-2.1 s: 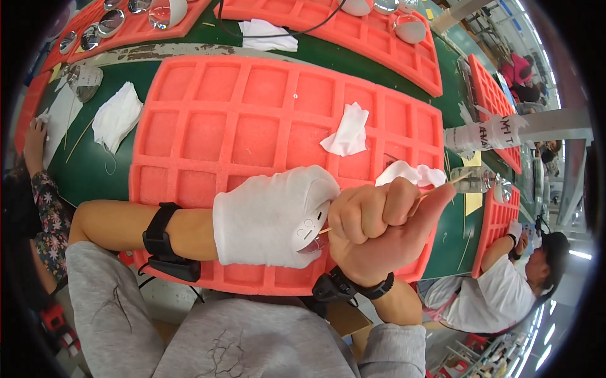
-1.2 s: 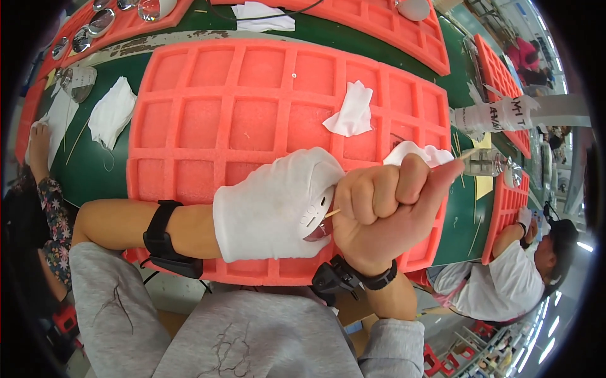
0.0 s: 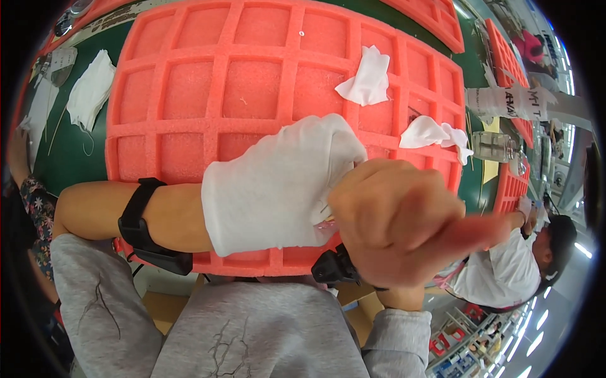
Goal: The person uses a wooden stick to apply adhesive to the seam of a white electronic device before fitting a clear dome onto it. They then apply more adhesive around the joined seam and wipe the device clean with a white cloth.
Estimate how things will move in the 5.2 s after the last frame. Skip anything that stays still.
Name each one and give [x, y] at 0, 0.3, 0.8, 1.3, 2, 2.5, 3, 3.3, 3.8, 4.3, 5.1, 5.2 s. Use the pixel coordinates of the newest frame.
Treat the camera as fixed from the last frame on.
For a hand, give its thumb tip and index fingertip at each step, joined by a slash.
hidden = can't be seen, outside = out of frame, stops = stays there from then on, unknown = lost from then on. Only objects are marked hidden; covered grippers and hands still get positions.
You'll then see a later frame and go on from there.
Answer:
white electronic device with clear dome: [325, 218] [334, 196] [330, 194] [330, 190] [322, 198] [333, 183] [321, 200] [332, 186] [330, 181] [324, 194] [312, 201] [317, 196]
thin wooden stick: [359, 190] [360, 190] [353, 189] [353, 187] [522, 182] [352, 178] [329, 210] [344, 194] [348, 192] [353, 190] [496, 144] [492, 120]
left hand: [333, 204]/[344, 168] [326, 201]/[350, 160] [320, 199]/[336, 162] [321, 204]/[346, 151] [325, 199]/[334, 154] [334, 197]/[336, 153] [330, 203]/[329, 160] [332, 202]/[333, 156] [326, 196]/[337, 149] [319, 192]/[321, 167] [314, 206]/[313, 176] [314, 202]/[308, 175]
right hand: [501, 200]/[420, 230] [507, 180]/[444, 203] [519, 196]/[442, 214] [499, 186]/[443, 200] [508, 206]/[411, 219] [503, 126]/[431, 170] [510, 187]/[411, 213] [500, 173]/[417, 193] [519, 201]/[428, 210] [499, 142]/[446, 180] [492, 133]/[432, 169] [490, 133]/[432, 164]

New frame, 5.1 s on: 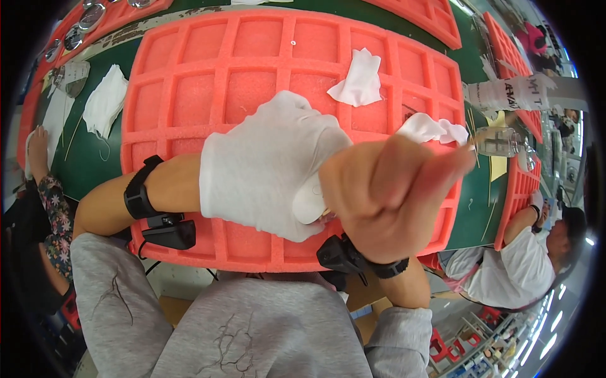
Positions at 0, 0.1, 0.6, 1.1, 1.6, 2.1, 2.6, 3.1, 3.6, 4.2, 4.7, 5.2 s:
white electronic device with clear dome: [311, 199] [315, 195] [320, 190] [314, 195] [311, 199] [315, 193] [319, 188] [318, 188] [318, 187] [314, 180] [314, 187] [316, 189]
thin wooden stick: [485, 133] [480, 109] [342, 194] [335, 204] [474, 101] [340, 236] [325, 212] [327, 207] [326, 216] [326, 195] [327, 189] [328, 210]
left hand: [313, 205]/[310, 176] [313, 201]/[306, 175] [321, 194]/[308, 169] [317, 205]/[314, 172] [320, 213]/[327, 172] [311, 221]/[345, 164] [313, 205]/[343, 157] [314, 207]/[339, 157] [315, 209]/[342, 153] [310, 209]/[342, 147] stops
right hand: [481, 122]/[419, 163] [481, 123]/[419, 158] [491, 146]/[414, 169] [477, 141]/[396, 177] [488, 137]/[408, 181] [351, 257]/[357, 219] [334, 264]/[336, 218] [344, 265]/[339, 217] [345, 269]/[339, 221] [338, 253]/[338, 210] [344, 253]/[340, 205] [344, 257]/[341, 210]

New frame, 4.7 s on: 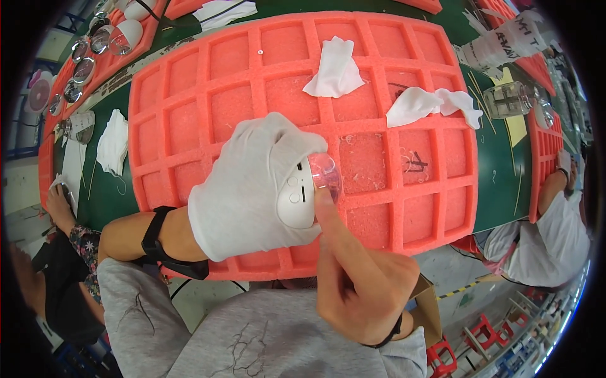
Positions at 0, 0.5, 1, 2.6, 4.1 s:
thin wooden stick: [315, 189] [319, 210] [321, 211] [319, 192] [321, 220]
right hand: [348, 252]/[326, 203] [348, 257]/[327, 208] [357, 265]/[329, 214] [356, 259]/[327, 203] [353, 275]/[332, 227]

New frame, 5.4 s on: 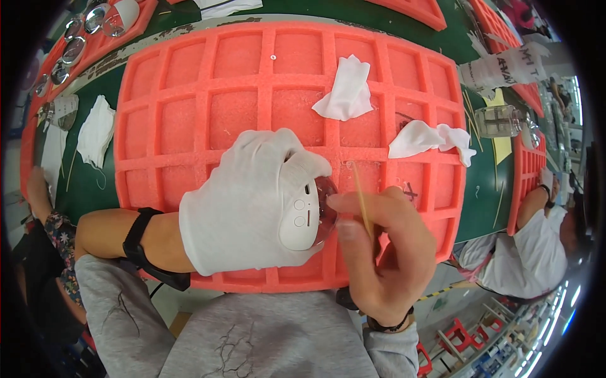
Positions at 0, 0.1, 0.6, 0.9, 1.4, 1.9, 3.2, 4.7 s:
white electronic device with clear dome: [307, 212] [308, 211] [316, 210] [316, 211] [290, 221] stops
thin wooden stick: [363, 203] [398, 244] [376, 215] [427, 212] [361, 236] [306, 248] [302, 245] [313, 249]
left hand: [307, 219]/[320, 173] [300, 230]/[322, 168] [303, 224]/[326, 168] [305, 227]/[326, 170] [290, 249]/[331, 194] [291, 242]/[336, 206] [307, 227]/[338, 205] [307, 227]/[338, 204]
right hand: [351, 211]/[357, 184] [329, 227]/[329, 215] [335, 214]/[337, 212] [365, 206]/[365, 199] [356, 253]/[351, 221] [315, 265]/[309, 255] [305, 257]/[293, 267] [316, 256]/[302, 276]

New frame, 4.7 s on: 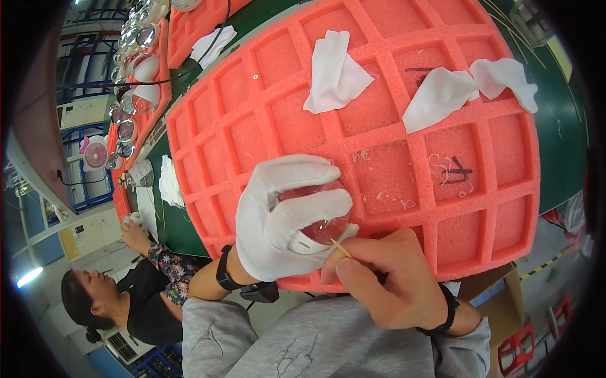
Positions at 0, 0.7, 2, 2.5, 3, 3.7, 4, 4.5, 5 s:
thin wooden stick: [342, 249] [328, 250] [328, 247] [321, 243] [327, 246] [318, 238] hidden hidden hidden
right hand: [340, 258]/[333, 278] [339, 260]/[347, 291] [335, 258]/[346, 289] [325, 249]/[339, 289] [331, 250]/[345, 292] [322, 241]/[340, 291] [315, 239]/[335, 292] [317, 238]/[340, 291] unknown

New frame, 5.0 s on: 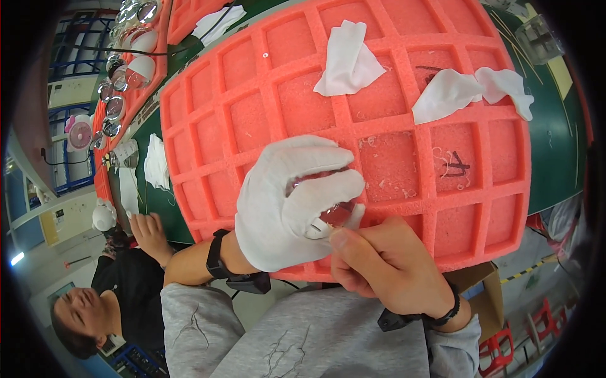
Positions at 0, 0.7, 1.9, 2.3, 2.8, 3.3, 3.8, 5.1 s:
white electronic device with clear dome: [325, 212] [326, 207] [334, 199] [333, 200] [331, 199] [332, 206] [327, 196] [321, 217]
thin wooden stick: hidden [384, 210] [370, 209] [372, 210] [376, 206] [396, 204] [409, 214] [333, 241]
left hand: [348, 203]/[361, 183] [350, 202]/[355, 169] [348, 205]/[351, 154] [346, 207]/[346, 157] [345, 207]/[347, 156] [349, 211]/[353, 163] [353, 220]/[362, 166] [344, 230]/[350, 184]

